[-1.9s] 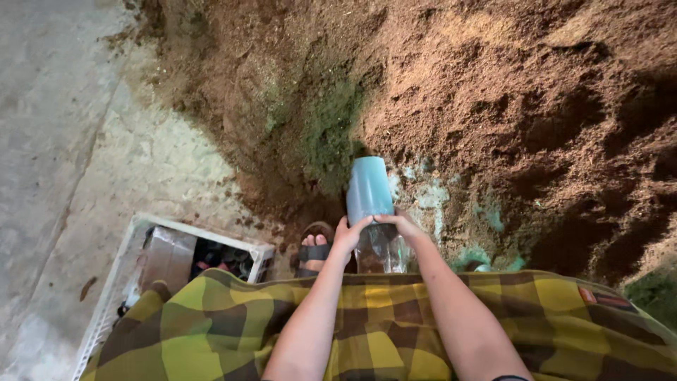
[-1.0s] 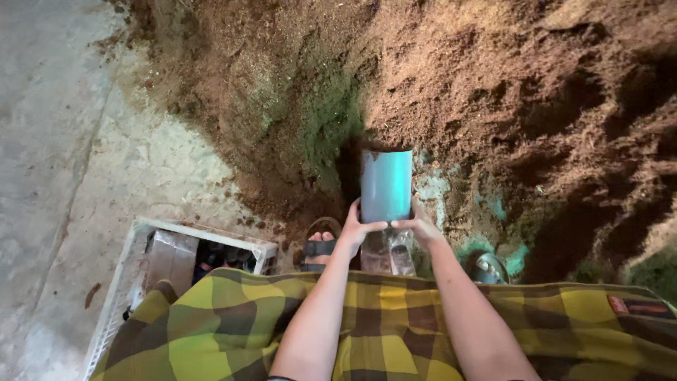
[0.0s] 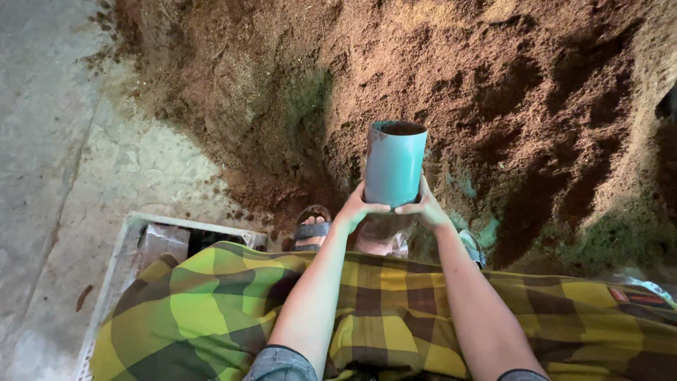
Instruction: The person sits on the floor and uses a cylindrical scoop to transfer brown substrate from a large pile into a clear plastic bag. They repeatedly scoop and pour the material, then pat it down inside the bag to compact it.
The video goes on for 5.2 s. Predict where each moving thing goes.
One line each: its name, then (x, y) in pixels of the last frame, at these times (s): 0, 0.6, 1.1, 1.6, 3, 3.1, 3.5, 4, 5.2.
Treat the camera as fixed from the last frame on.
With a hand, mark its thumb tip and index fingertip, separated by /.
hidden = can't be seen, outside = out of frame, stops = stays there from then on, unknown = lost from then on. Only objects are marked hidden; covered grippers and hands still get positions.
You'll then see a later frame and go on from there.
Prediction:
blue-grey cylindrical pipe scoop: (395, 165) (375, 200) (365, 204) (350, 153) (377, 134) (382, 134) (418, 120) (432, 126) (390, 176)
clear plastic bag of substrate: (383, 235) (382, 258) (375, 257) (368, 211) (373, 212) (377, 214) (394, 207) (405, 221) (395, 246)
left hand: (396, 210)/(376, 176) (380, 222)/(356, 221) (369, 224)/(357, 230) (358, 166)/(341, 181) (375, 181)/(355, 148) (378, 184)/(359, 148) (405, 178)/(384, 133) (417, 180)/(395, 147) (399, 197)/(384, 208)
right hand: (391, 215)/(406, 174) (386, 229)/(394, 209) (375, 227)/(382, 220) (357, 173)/(368, 169) (368, 187)/(391, 141) (378, 186)/(400, 143) (398, 183)/(430, 135) (412, 185)/(441, 147) (379, 203)/(391, 198)

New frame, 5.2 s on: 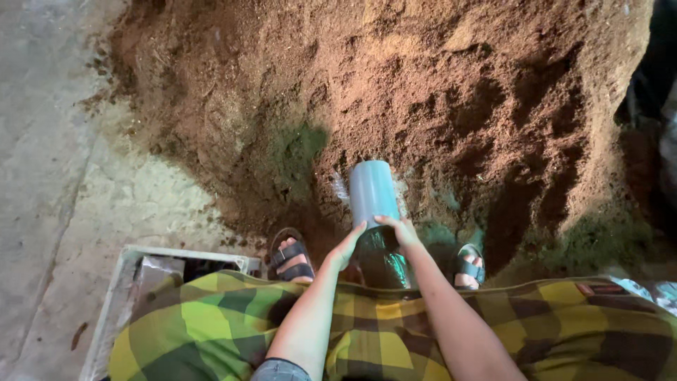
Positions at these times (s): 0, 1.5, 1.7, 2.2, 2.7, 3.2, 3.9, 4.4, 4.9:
blue-grey cylindrical pipe scoop: (372, 194) (331, 137) (328, 139) (333, 138) (331, 135) (331, 133) (345, 128) (377, 135) (394, 166)
clear plastic bag of substrate: (382, 259) (351, 200) (352, 202) (351, 206) (349, 202) (348, 203) (348, 198) (362, 215) (392, 244)
left hand: (380, 212)/(369, 224) (343, 160)/(322, 157) (339, 163)/(318, 162) (332, 166)/(315, 164) (328, 163)/(315, 160) (326, 167)/(315, 163) (342, 163)/(322, 152) (361, 171)/(350, 156) (386, 191)/(375, 198)
right hand: (364, 219)/(376, 214) (336, 161)/(337, 149) (332, 168)/(339, 153) (328, 166)/(346, 149) (322, 163)/(345, 146) (317, 158)/(349, 138) (338, 167)/(357, 144) (368, 178)/(389, 151) (392, 194)/(401, 183)

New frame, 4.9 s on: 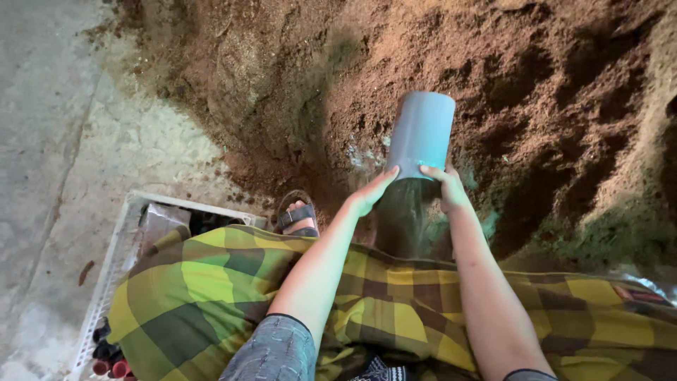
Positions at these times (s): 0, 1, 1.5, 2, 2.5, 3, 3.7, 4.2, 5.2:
blue-grey cylindrical pipe scoop: (422, 134) (420, 157) (430, 133) (429, 123) (432, 120) (429, 119) (429, 109) (437, 106) (484, 136)
clear plastic bag of substrate: (408, 218) (408, 212) (415, 190) (415, 183) (418, 178) (416, 181) (416, 175) (424, 172) (437, 219)
left hand: (412, 161)/(396, 168) (428, 175)/(402, 181) (429, 151)/(410, 159) (431, 141)/(410, 147) (433, 142)/(414, 146) (428, 143)/(409, 142) (420, 129)/(407, 131) (441, 138)/(414, 128) (458, 200)/(450, 140)
right hand: (416, 165)/(426, 154) (412, 181)/(415, 183) (428, 160)/(433, 160) (431, 151)/(436, 154) (426, 135)/(434, 141) (423, 139)/(431, 145) (421, 130)/(437, 139) (429, 126)/(439, 124) (446, 190)/(486, 152)

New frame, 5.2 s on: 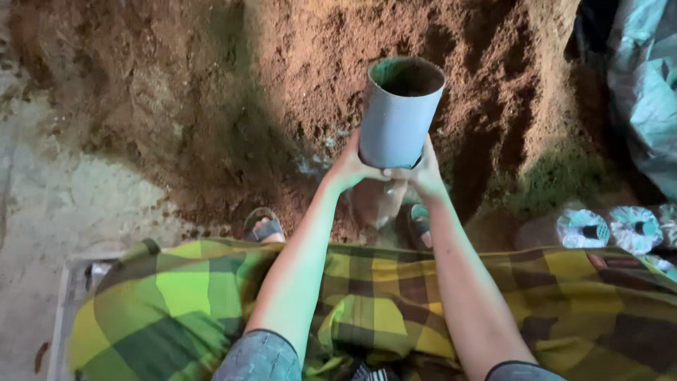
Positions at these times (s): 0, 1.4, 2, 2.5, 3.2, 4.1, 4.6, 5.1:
blue-grey cylindrical pipe scoop: (400, 114) (392, 172) (396, 139) (397, 128) (414, 106) (428, 94) (415, 103) (405, 121)
clear plastic bag of substrate: (381, 202) (384, 233) (387, 196) (390, 184) (400, 168) (395, 172) (389, 201) (386, 210)
left hand: (393, 179)/(373, 125) (400, 190)/(374, 191) (399, 153)/(375, 162) (399, 148)/(375, 151) (417, 131)/(393, 121) (407, 159)/(389, 95) (401, 167)/(384, 122) (403, 155)/(378, 138)
right hand: (380, 173)/(408, 128) (388, 193)/(391, 197) (393, 157)/(396, 162) (392, 144)/(398, 142) (405, 125)/(414, 119) (407, 153)/(442, 100) (397, 158)/(426, 124) (391, 158)/(410, 140)

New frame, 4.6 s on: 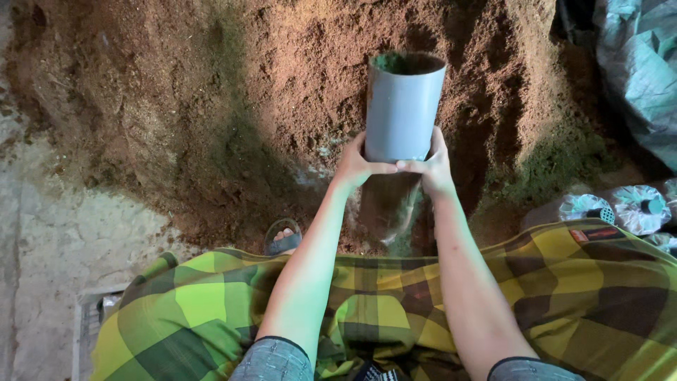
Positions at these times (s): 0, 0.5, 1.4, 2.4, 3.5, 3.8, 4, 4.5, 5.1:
blue-grey cylindrical pipe scoop: (403, 109) (396, 127) (378, 166) (375, 119) (382, 96) (384, 97) (385, 94) (388, 78) (380, 88)
clear plastic bag of substrate: (388, 210) (388, 217) (378, 226) (377, 180) (379, 163) (379, 166) (379, 164) (372, 162) (365, 157)
left hand: (396, 174)/(376, 130) (398, 161)/(373, 145) (386, 178)/(362, 191) (380, 134)/(365, 145) (382, 116)/(364, 119) (376, 109)/(367, 120) (389, 120)/(370, 117) (381, 122)/(361, 98) (370, 149)/(347, 97)
right hand: (391, 166)/(416, 129) (386, 166)/(404, 144) (381, 189)/(389, 194) (372, 135)/(381, 136) (376, 113)/(388, 106) (370, 115)/(388, 106) (378, 117)/(390, 108) (377, 122)/(399, 88) (368, 145)/(390, 87)

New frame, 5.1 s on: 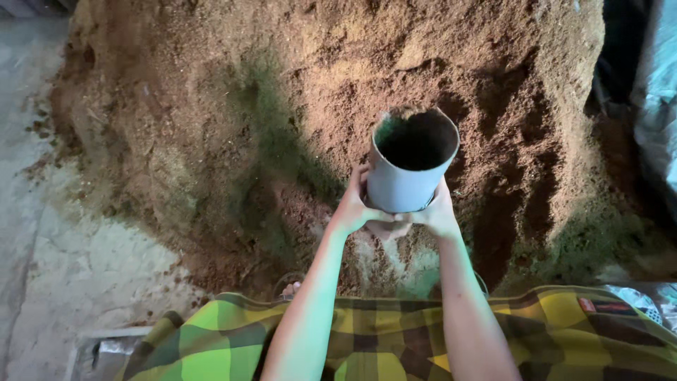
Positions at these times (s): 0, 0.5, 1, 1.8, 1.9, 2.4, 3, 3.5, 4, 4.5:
blue-grey cylindrical pipe scoop: (410, 162) (394, 168) (387, 179) (393, 184) (393, 184) (381, 193) (364, 181) (362, 165) (359, 147) (358, 150)
clear plastic bag of substrate: (388, 230) (379, 248) (375, 268) (377, 271) (378, 274) (380, 272) (371, 250) (369, 233) (367, 222) (365, 222)
left hand: (394, 223)/(375, 167) (386, 233)/(369, 177) (388, 236)/(365, 191) (392, 237)/(363, 200) (395, 236)/(366, 199) (389, 224)/(363, 216) (369, 201)/(353, 208) (370, 186)/(353, 192) (365, 172)/(347, 173) (364, 167)/(348, 174)
right hand: (392, 218)/(420, 161) (384, 229)/(405, 173) (380, 232)/(402, 185) (383, 238)/(403, 199) (385, 238)/(404, 200) (381, 223)/(391, 219) (366, 200)/(373, 206) (363, 181)/(369, 183) (356, 167)/(365, 169) (355, 171)/(365, 168)

